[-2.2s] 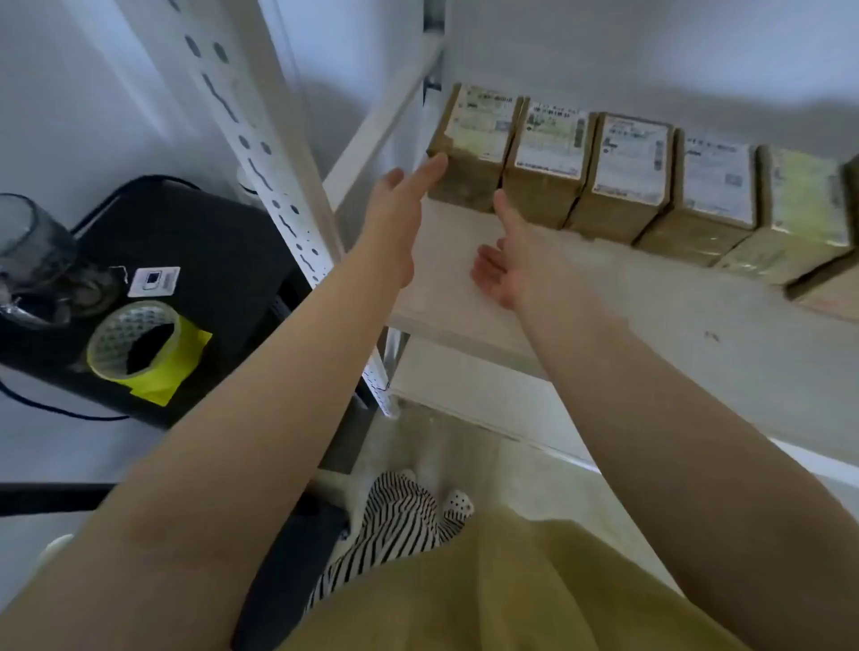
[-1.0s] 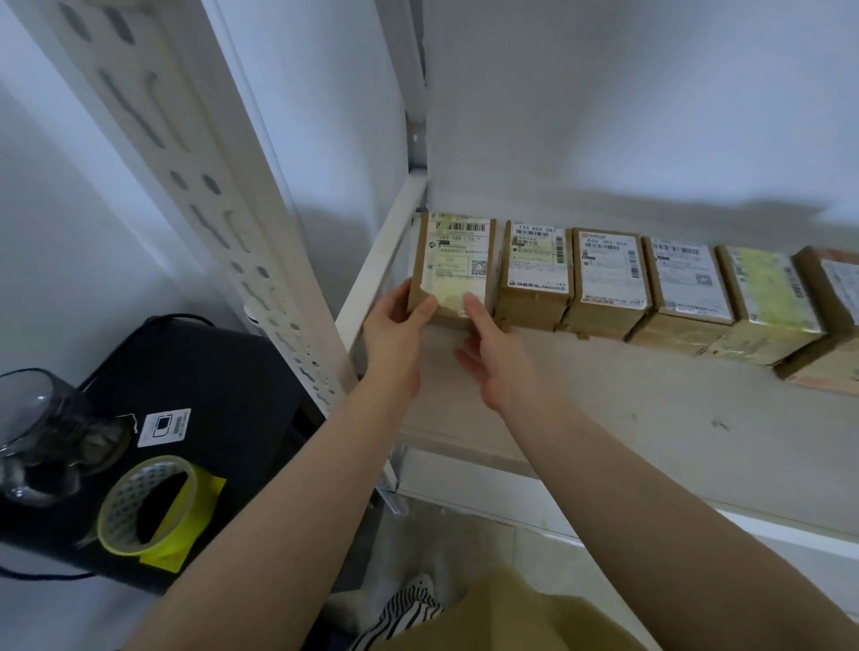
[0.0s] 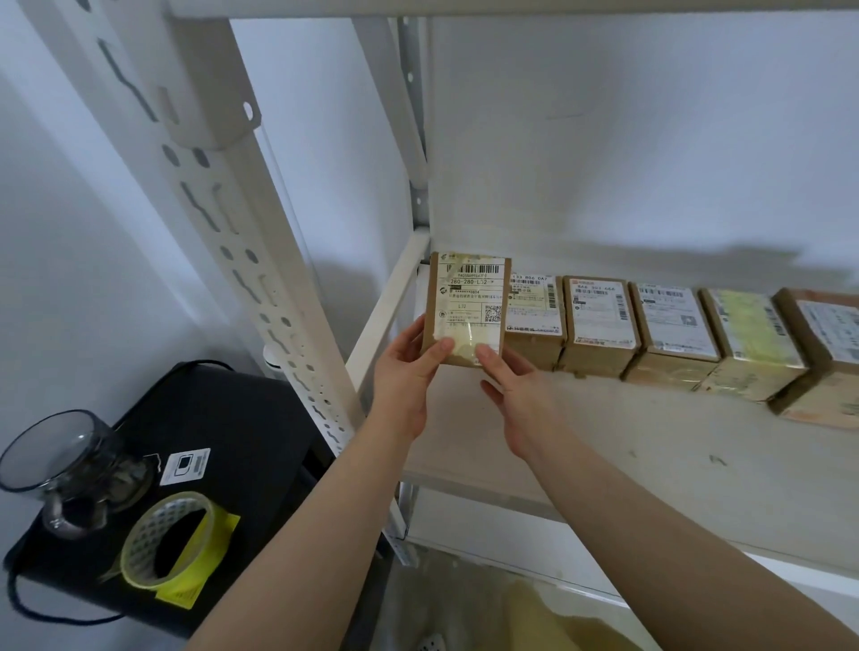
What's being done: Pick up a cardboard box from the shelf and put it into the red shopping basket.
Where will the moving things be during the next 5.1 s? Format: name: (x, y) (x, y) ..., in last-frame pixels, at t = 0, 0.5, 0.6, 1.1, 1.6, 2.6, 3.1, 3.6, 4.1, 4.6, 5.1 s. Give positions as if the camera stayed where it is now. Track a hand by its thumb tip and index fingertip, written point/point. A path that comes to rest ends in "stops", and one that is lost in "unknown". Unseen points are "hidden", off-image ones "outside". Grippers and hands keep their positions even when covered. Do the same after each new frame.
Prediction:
left hand: (451, 347)/(432, 322) (449, 327)/(425, 308) (447, 321)/(426, 310) (451, 312)/(448, 314) (451, 309)/(440, 314) (536, 302)/(510, 345) (535, 335)/(503, 354) (521, 360)/(507, 358) (525, 362)/(506, 360) (523, 354)/(505, 350) (517, 334)/(498, 335)
right hand: (475, 345)/(479, 337) (465, 320)/(474, 345) (462, 314)/(474, 345) (469, 315)/(469, 340) (473, 313)/(477, 347) (539, 313)/(528, 339) (533, 328)/(526, 356) (538, 352)/(544, 365) (544, 359)/(541, 356) (543, 352)/(542, 355) (538, 325)/(528, 341)

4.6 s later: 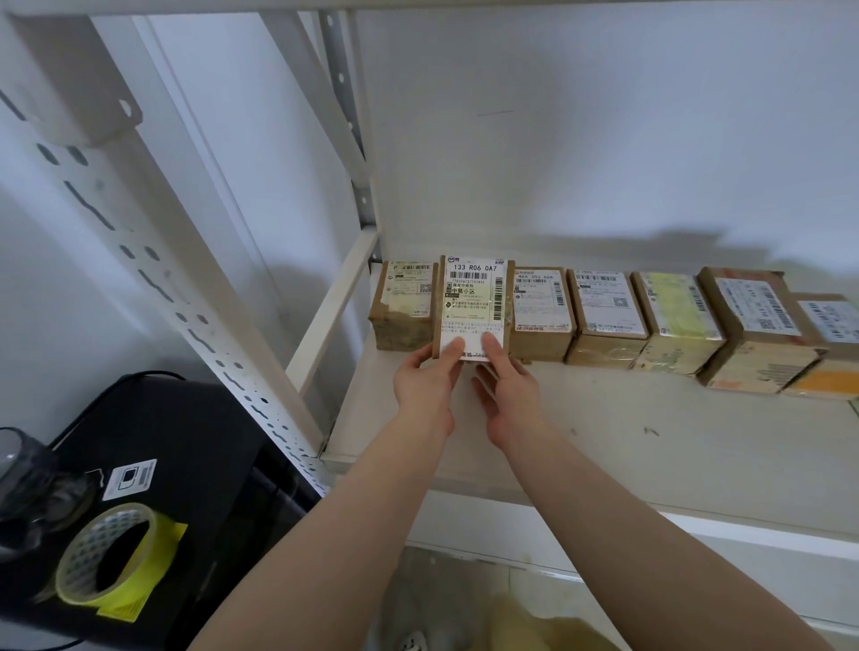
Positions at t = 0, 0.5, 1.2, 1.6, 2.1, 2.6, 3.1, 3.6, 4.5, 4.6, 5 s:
left hand: (462, 342)/(447, 340) (456, 323)/(442, 326) (452, 315)/(447, 331) (451, 314)/(450, 332) (452, 310)/(452, 336) (517, 311)/(506, 349) (537, 304)/(532, 341) (529, 335)/(526, 349) (522, 332)/(512, 341) (524, 333)/(511, 343) (524, 330)/(502, 341)
right hand: (480, 339)/(481, 342) (477, 313)/(472, 331) (463, 301)/(462, 339) (464, 308)/(462, 342) (467, 311)/(468, 345) (522, 319)/(510, 351) (542, 311)/(532, 333) (538, 326)/(527, 340) (542, 335)/(535, 340) stops

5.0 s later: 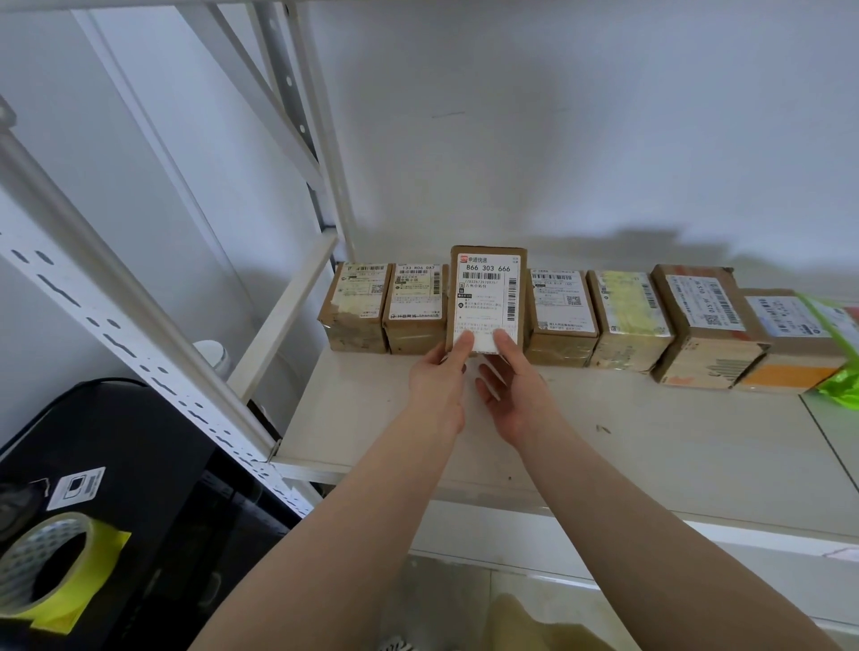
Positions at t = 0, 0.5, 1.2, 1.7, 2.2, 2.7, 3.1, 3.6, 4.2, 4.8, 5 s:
cardboard box with red-logo white label: (487, 299) (507, 313) outside outside hidden hidden hidden outside outside outside outside
left hand: (471, 331)/(455, 342) (490, 348)/(461, 351) outside outside unknown
right hand: (489, 336)/(484, 340) (510, 352)/(503, 355) outside outside unknown

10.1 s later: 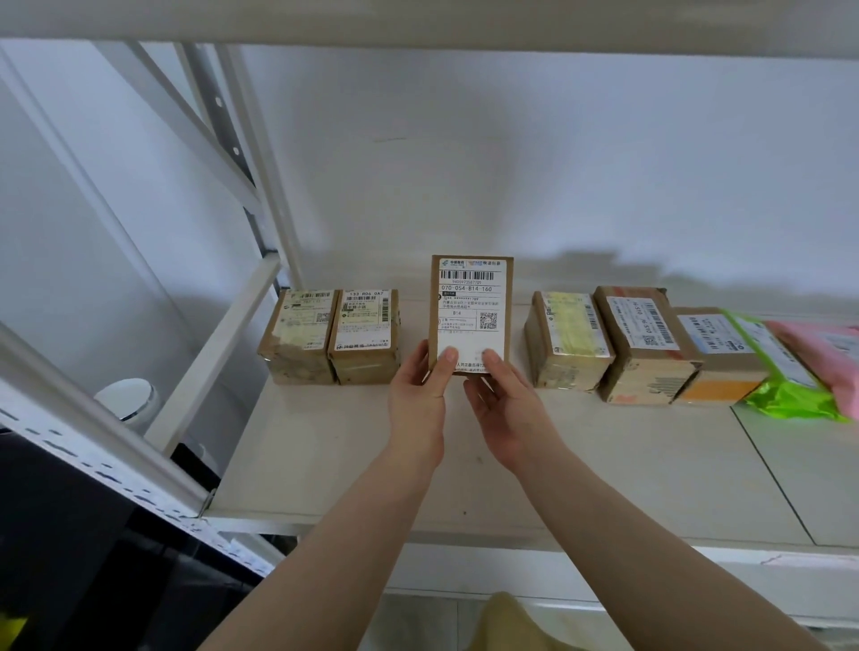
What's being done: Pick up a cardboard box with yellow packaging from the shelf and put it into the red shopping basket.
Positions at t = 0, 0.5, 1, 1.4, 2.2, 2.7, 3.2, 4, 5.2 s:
cardboard box with white QR label: (471, 315) (450, 311) (427, 324) (436, 331) (443, 331) stops
cardboard box with yellow tape: (569, 337) (569, 337) (569, 337) (569, 337) (569, 337) (570, 332) (553, 325) (537, 317) (575, 298)
left hand: (458, 353)/(453, 336) (431, 328)/(412, 335) (353, 315)/(303, 300) (362, 323)/(314, 304) (438, 302)/(408, 279) (572, 326)/(527, 319) (549, 335)/(538, 332) (530, 344)/(510, 312) (563, 334)/(540, 298)
right hand: (480, 357)/(473, 347) (463, 333)/(466, 340) (438, 324)/(440, 353) (445, 339)/(457, 331) (521, 352)/(515, 376) (590, 343)/(583, 372) (570, 350)/(560, 372) (555, 345)/(547, 345) (602, 331)/(594, 306)

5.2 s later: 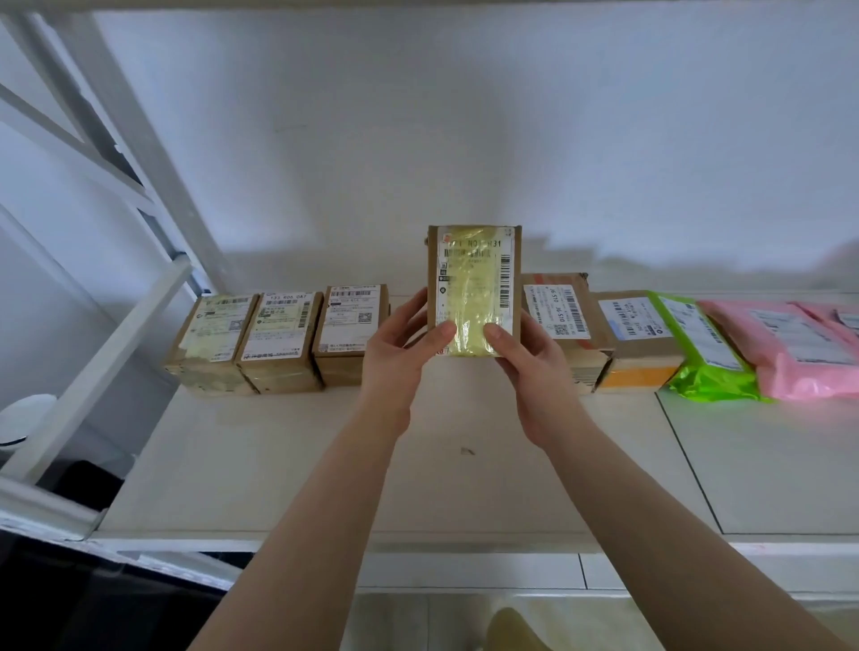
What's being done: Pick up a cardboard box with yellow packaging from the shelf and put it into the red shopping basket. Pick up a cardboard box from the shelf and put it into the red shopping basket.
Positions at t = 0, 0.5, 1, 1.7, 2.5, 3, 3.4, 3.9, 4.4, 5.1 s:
cardboard box with yellow tape: (474, 290) (659, 399) outside hidden hidden outside outside outside outside hidden
left hand: (453, 331)/(434, 293) (625, 436)/(604, 377) outside unknown
right hand: (486, 326)/(492, 298) (656, 454)/(649, 426) outside unknown

